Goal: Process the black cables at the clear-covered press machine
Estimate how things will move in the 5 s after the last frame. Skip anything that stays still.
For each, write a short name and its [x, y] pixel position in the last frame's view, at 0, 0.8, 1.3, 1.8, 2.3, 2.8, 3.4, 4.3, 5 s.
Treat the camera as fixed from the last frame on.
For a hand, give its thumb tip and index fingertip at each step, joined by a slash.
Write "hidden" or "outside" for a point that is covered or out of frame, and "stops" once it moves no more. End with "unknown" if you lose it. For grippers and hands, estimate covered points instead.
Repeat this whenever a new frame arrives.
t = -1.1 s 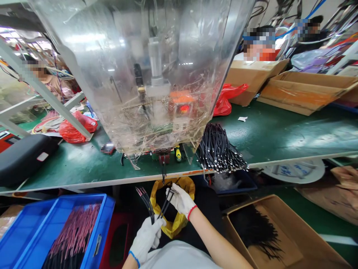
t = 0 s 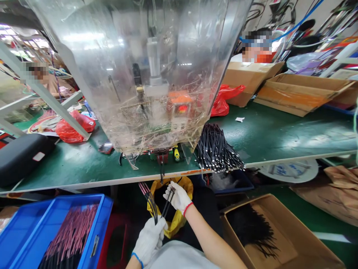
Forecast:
bunch of black cables with stripped pink ends: [152, 204] [146, 188] [142, 178] [151, 174] [149, 179] [148, 188] [146, 201] [143, 204] [147, 207]
pair of black cables: [162, 172] [162, 172] [162, 172] [163, 170] [162, 171] hidden hidden hidden [166, 201]
pair of black cables: hidden hidden hidden hidden [238, 120] [167, 199] [165, 179] [163, 177] [160, 174]

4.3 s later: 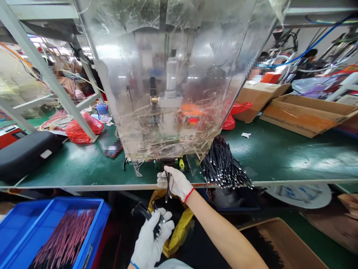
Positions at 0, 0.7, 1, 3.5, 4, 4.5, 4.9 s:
bunch of black cables with stripped pink ends: [145, 214] [149, 217] [155, 218] hidden [140, 192] [152, 184] [153, 189]
pair of black cables: hidden hidden hidden hidden hidden [229, 143] [196, 195]
left hand: [160, 211]/[162, 211] [163, 235]/[165, 241] [165, 236]/[166, 242] unknown
right hand: [165, 166]/[164, 175] [177, 191]/[175, 195] [173, 200]/[168, 208] unknown

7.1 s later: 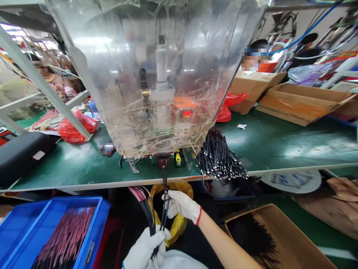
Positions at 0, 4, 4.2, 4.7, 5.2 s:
pair of black cables: [164, 176] hidden [158, 201] [159, 201] [161, 204]
pair of black cables: hidden [169, 207] [167, 191] stops
right hand: [170, 191]/[164, 200] [166, 193]/[166, 190] [166, 174]/[164, 175] [164, 172]/[159, 173] [163, 178]/[160, 187]

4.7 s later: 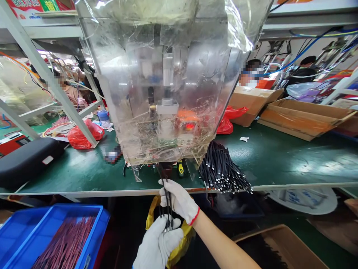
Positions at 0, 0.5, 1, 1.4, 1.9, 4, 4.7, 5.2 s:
pair of black cables: [161, 214] [163, 217] [161, 223] [159, 221] [165, 217] [135, 212] [159, 192] [154, 198]
pair of black cables: [168, 202] [169, 204] [170, 193] [169, 192] [167, 184] [167, 184] [169, 183] [165, 186]
left hand: [166, 218]/[170, 218] [166, 220]/[171, 221] [164, 222]/[167, 224] [162, 222]/[165, 223] [166, 233]/[172, 238] [147, 229]/[142, 211] [174, 193]/[175, 198] [170, 203]/[174, 209]
right hand: [167, 182]/[162, 183] [166, 188]/[163, 198] [166, 173]/[165, 181] [166, 172]/[166, 180] [175, 193]/[171, 207] [183, 202]/[184, 202] [224, 144]/[226, 148] [236, 168]/[234, 160]

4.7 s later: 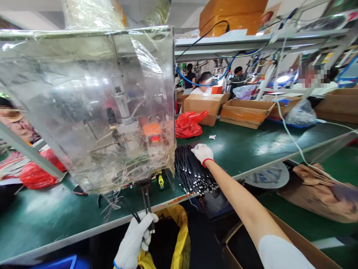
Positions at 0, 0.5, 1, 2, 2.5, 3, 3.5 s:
pair of black cables: [136, 218] [131, 227] outside [127, 260] [127, 257] [138, 263] [136, 264]
pair of black cables: [148, 203] [144, 208] outside hidden hidden [156, 250] [153, 251]
pair of black cables: hidden [200, 176] [152, 240] [149, 213] [149, 213] [148, 207] [148, 207]
left hand: [152, 214]/[155, 219] [148, 228]/[155, 233] outside [140, 248]/[144, 244] [143, 249]/[146, 246] outside outside
right hand: [193, 148]/[196, 151] [194, 174]/[193, 167] [146, 220]/[146, 217] [143, 191]/[142, 201] [144, 190]/[142, 200] [160, 223]/[156, 230] [159, 220]/[154, 230]

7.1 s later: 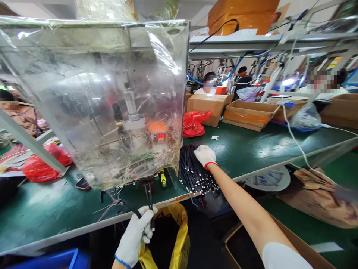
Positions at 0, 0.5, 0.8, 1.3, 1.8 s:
pair of black cables: [133, 209] [132, 219] [131, 229] [129, 247] [128, 249]
pair of black cables: hidden [204, 160] [157, 237] [151, 221] [150, 211]
left hand: [152, 211]/[155, 210] [150, 222]/[157, 224] unknown
right hand: [196, 150]/[198, 152] [196, 172]/[193, 165] [154, 221]/[151, 216] [145, 194]/[142, 199] [146, 187]/[144, 197]

